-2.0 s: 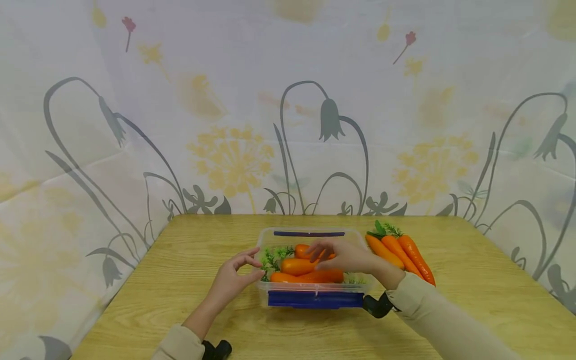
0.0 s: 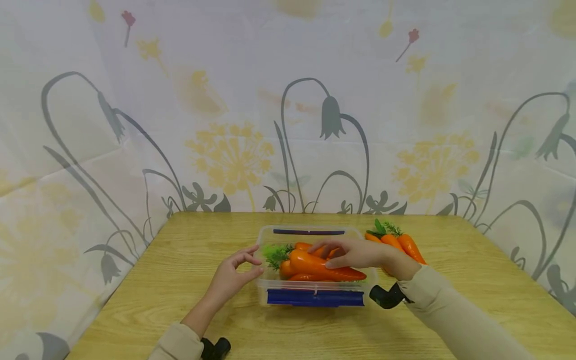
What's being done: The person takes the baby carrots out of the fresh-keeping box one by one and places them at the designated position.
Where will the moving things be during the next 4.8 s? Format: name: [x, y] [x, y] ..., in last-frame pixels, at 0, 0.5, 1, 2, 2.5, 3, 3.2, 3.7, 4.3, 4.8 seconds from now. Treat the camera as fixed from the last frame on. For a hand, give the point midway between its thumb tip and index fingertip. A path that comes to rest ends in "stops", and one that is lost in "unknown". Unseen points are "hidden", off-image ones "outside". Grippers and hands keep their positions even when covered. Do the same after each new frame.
orange carrot with green top: [323, 267] [338, 262] [357, 259] [386, 253] [402, 254] [419, 254] [425, 255] [431, 254] [432, 258] [430, 260]
right hand: [320, 258] [338, 252] [354, 248] [385, 241] [404, 243] [421, 243] [427, 244] [434, 245] stops

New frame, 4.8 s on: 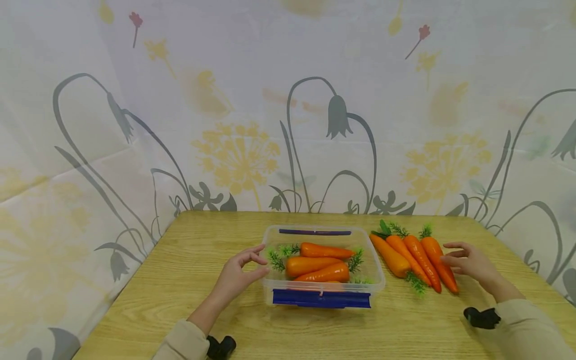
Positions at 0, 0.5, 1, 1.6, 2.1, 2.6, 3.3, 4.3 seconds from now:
right hand: [444, 251] [436, 238] [415, 226] [390, 220] [368, 218] [345, 219] [331, 261] [331, 265]

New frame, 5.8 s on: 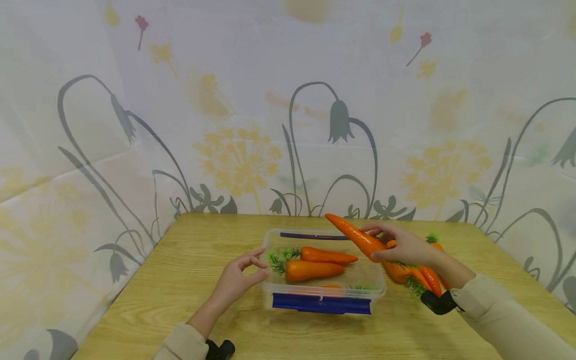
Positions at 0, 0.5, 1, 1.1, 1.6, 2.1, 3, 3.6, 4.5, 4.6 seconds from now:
orange carrot with green top: [359, 238] [380, 247] [394, 248] [396, 248] [413, 251] [431, 255] [461, 264] [454, 272] [459, 275] [459, 275]
right hand: [367, 242] [383, 247] [399, 249] [402, 250] [417, 253] [435, 258] [465, 266] [457, 273] [438, 251] [434, 249]

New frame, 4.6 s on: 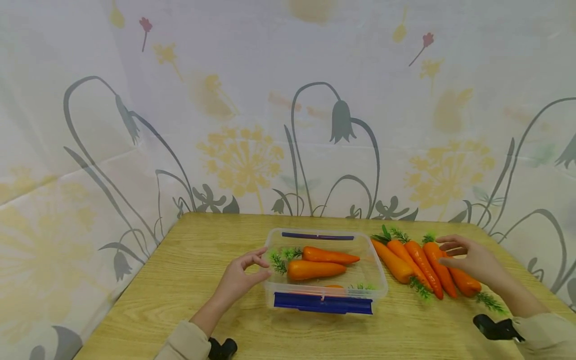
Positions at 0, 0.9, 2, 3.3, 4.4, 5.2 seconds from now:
thick orange carrot with green top: [314, 270] [314, 270] [314, 270] [314, 270] [319, 269] [332, 255]
right hand: [436, 250] [404, 236] [357, 223] [318, 267] [322, 265] [336, 250]

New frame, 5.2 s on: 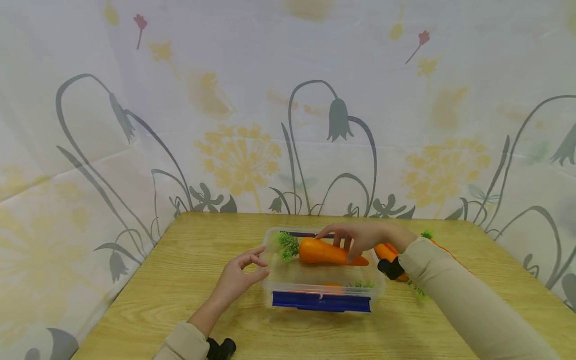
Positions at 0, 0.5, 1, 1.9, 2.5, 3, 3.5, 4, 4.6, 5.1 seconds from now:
thick orange carrot with green top: [330, 254] [347, 249] [368, 246] [402, 249] [420, 254] [445, 252] [467, 255] [469, 262] [471, 263] [474, 265]
right hand: [334, 249] [351, 246] [370, 241] [403, 244] [426, 248] [448, 252] [466, 254] [475, 261] [472, 263] [459, 244]

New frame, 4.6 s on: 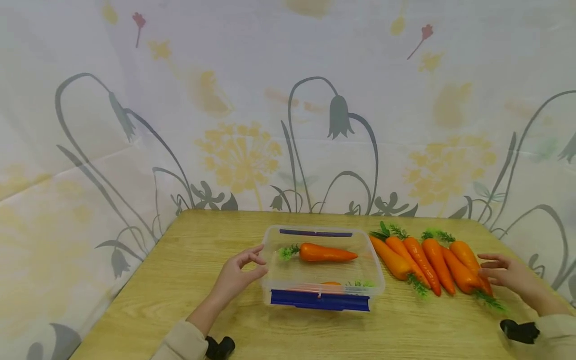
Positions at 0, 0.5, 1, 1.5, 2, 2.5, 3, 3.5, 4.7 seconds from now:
right hand: [475, 263] [461, 243] [437, 230] [414, 228] [391, 225] [370, 224] [348, 226] [330, 236] [324, 258]

